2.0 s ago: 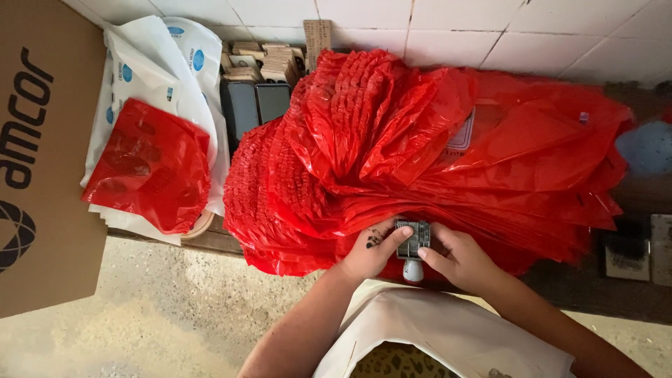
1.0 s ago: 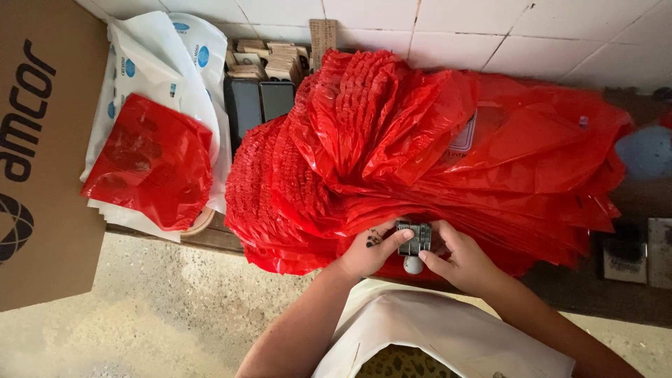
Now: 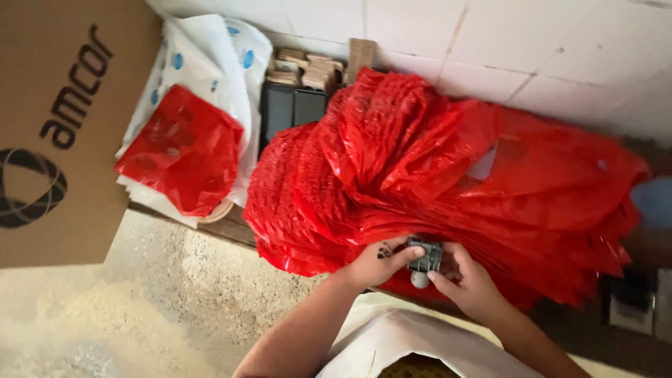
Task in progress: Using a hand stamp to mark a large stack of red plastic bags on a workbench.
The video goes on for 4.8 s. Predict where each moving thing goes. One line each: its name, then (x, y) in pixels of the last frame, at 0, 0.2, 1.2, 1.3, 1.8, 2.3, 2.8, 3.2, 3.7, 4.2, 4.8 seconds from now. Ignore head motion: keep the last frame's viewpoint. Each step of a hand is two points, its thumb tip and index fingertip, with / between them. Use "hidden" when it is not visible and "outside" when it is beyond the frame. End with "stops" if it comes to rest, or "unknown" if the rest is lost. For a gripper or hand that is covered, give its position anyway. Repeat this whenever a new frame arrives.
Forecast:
grey hand stamp with white and red handle: (423, 260) (423, 261) (399, 257) (400, 258) (400, 259) (400, 259) (398, 260) (408, 263) (413, 265) stops
left hand: (421, 249)/(424, 254) (418, 249)/(423, 250) (401, 240)/(417, 233) (403, 243)/(414, 239) (403, 240)/(415, 234) (403, 242)/(409, 242) (401, 242)/(420, 230) (416, 251)/(413, 234) (422, 253)/(421, 237) stops
right hand: (432, 275)/(435, 251) (431, 273)/(434, 250) (328, 116)/(348, 104) (329, 116)/(348, 104) (330, 116)/(347, 104) (328, 116)/(346, 103) (329, 115)/(347, 104) (407, 178)/(413, 163) (415, 281)/(426, 260) (415, 283)/(426, 263) (416, 282)/(428, 272)

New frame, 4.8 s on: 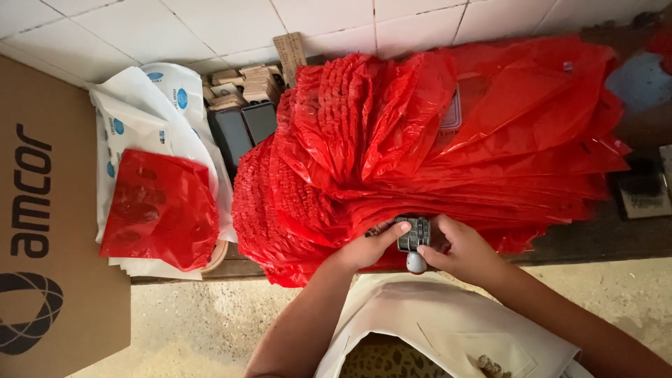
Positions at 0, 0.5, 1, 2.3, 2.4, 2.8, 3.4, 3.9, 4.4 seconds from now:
grey hand stamp with white and red handle: (415, 240) (415, 242) (416, 241) outside outside outside outside (469, 218) (490, 181)
large stack of red plastic bags: (414, 158) (414, 158) (414, 158) (404, 172) (402, 171) (403, 166) (413, 159) (422, 158) (418, 156)
left hand: (413, 225)/(413, 209) (416, 227)/(416, 211) (418, 229)/(418, 213) (417, 228)/(419, 202) (415, 222)/(421, 192) (414, 211)/(422, 181) (410, 216)/(418, 182) (407, 238)/(423, 209) (403, 228)/(405, 223)
right hand: (421, 251)/(430, 237) (418, 246)/(435, 241) (421, 250)/(431, 236) outside outside outside outside (470, 226)/(472, 197) (508, 189)/(524, 149)

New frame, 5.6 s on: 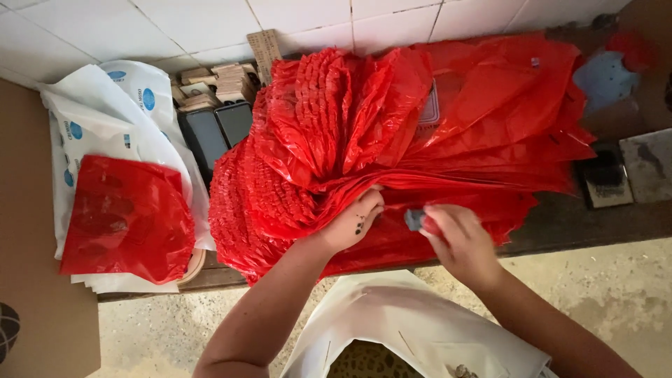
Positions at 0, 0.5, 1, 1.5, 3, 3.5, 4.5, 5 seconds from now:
grey hand stamp with white and red handle: (420, 220) (463, 209) (432, 190) (415, 210) (653, 133) (410, 217) (408, 208) (421, 229)
large stack of red plastic bags: (394, 158) (393, 160) (393, 160) (394, 157) (411, 165) (402, 158) (390, 160) (389, 160)
left hand: (389, 202)/(384, 196) (386, 202)/(391, 195) (388, 224)/(391, 197) (386, 217)/(386, 205) (380, 211)/(381, 214) (384, 213)/(378, 202) (373, 236)/(380, 230) (375, 212)/(381, 189)
right hand: (423, 232)/(425, 211) (475, 220)/(490, 187) (436, 196)/(443, 163) (416, 215)/(418, 193) outside/(670, 144) (412, 223)/(412, 202) (411, 215)/(409, 188) (425, 238)/(431, 214)

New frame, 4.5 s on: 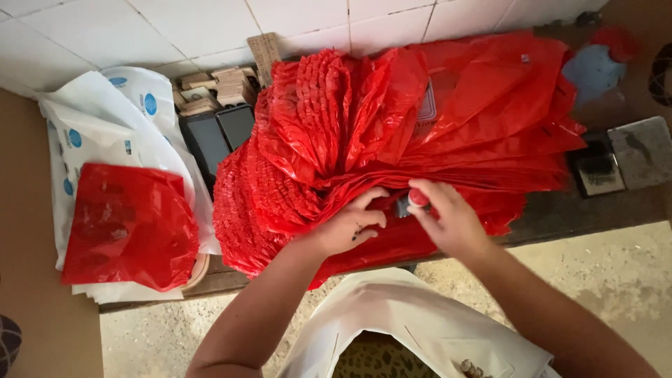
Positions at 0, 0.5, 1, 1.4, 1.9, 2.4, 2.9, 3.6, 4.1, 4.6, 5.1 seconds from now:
grey hand stamp with white and red handle: (411, 203) (425, 223) (452, 186) (402, 212) (455, 191) (397, 197) (617, 167) (618, 141) (487, 203) (399, 199) (486, 202)
left hand: (377, 233)/(384, 226) (378, 209)/(383, 187) (372, 207)/(375, 178) (374, 204)/(379, 193) (372, 213)/(371, 190) (372, 217)/(373, 212) (370, 207)/(367, 191) (367, 207)/(365, 219) (351, 208)/(344, 212) (375, 219)/(375, 202) (365, 202)/(364, 182)
right hand: (414, 210)/(411, 184) (429, 232)/(434, 208) (462, 194)/(479, 156) (403, 220)/(406, 199) (464, 199)/(480, 162) (400, 204)/(399, 176) (622, 175)/(666, 151) (628, 146)/(643, 120) (513, 198)/(524, 178) (403, 206)/(400, 178) (497, 207)/(517, 173)

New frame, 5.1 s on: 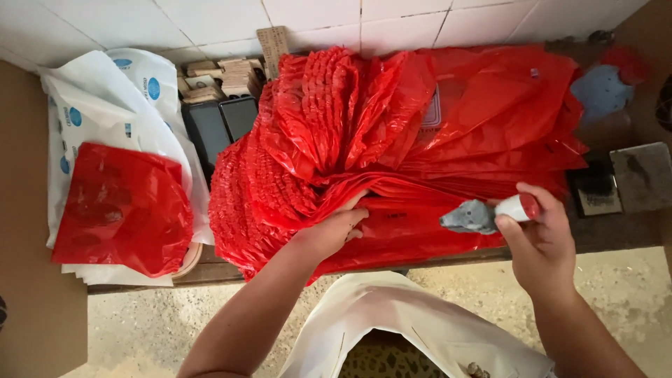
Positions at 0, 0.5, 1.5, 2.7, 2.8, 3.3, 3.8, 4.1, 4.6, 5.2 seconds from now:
grey hand stamp with white and red handle: (487, 214) (436, 231) (405, 223) (464, 191) (449, 207) (391, 210) (457, 200) (390, 217) (554, 167) (622, 163)
left hand: (365, 205)/(365, 184) (370, 214)/(369, 191) (363, 216)/(365, 213) (372, 209)/(370, 178) (372, 207)/(370, 177) (372, 212)/(381, 192) (368, 213)/(360, 186) (366, 210)/(363, 192) (352, 205)/(368, 199) (350, 225)/(360, 214)
right hand: (498, 220)/(521, 187) (433, 239)/(445, 209) (404, 229)/(408, 208) (468, 201)/(489, 164) (461, 215)/(480, 177) (392, 217)/(392, 195) (462, 211)/(480, 175) (392, 225)/(391, 206) (562, 177)/(593, 146) (632, 168)/(649, 143)

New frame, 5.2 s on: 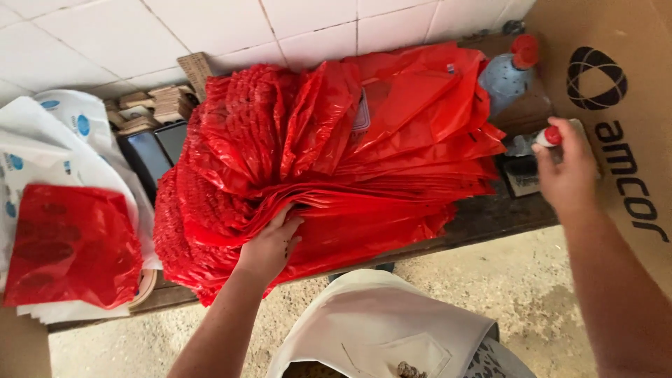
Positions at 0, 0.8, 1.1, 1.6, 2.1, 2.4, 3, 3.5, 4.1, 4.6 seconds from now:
grey hand stamp with white and red handle: (531, 143) (409, 218) (321, 225) (362, 194) (320, 214) (358, 188) (325, 209) (536, 139) (540, 143) (479, 174)
large stack of red plastic bags: (331, 170) (330, 162) (328, 163) (321, 163) (321, 162) (318, 163) (326, 164) (315, 169) (330, 172) (331, 164)
left hand: (294, 233)/(302, 221) (285, 222)/(298, 215) (296, 224)/(304, 215) (290, 221)/(293, 193) (300, 231)/(303, 218) (293, 222)/(297, 214) (305, 225)/(302, 204) (292, 220)/(270, 234) (288, 224)/(300, 217) (293, 215)/(299, 204)
right hand: (540, 147)/(550, 122) (426, 220)/(431, 188) (325, 234)/(320, 213) (372, 201)/(381, 162) (324, 223)/(319, 198) (362, 196)/(372, 160) (328, 213)/(324, 186) (540, 146)/(568, 116) (545, 149)/(553, 123) (495, 174)/(508, 151)

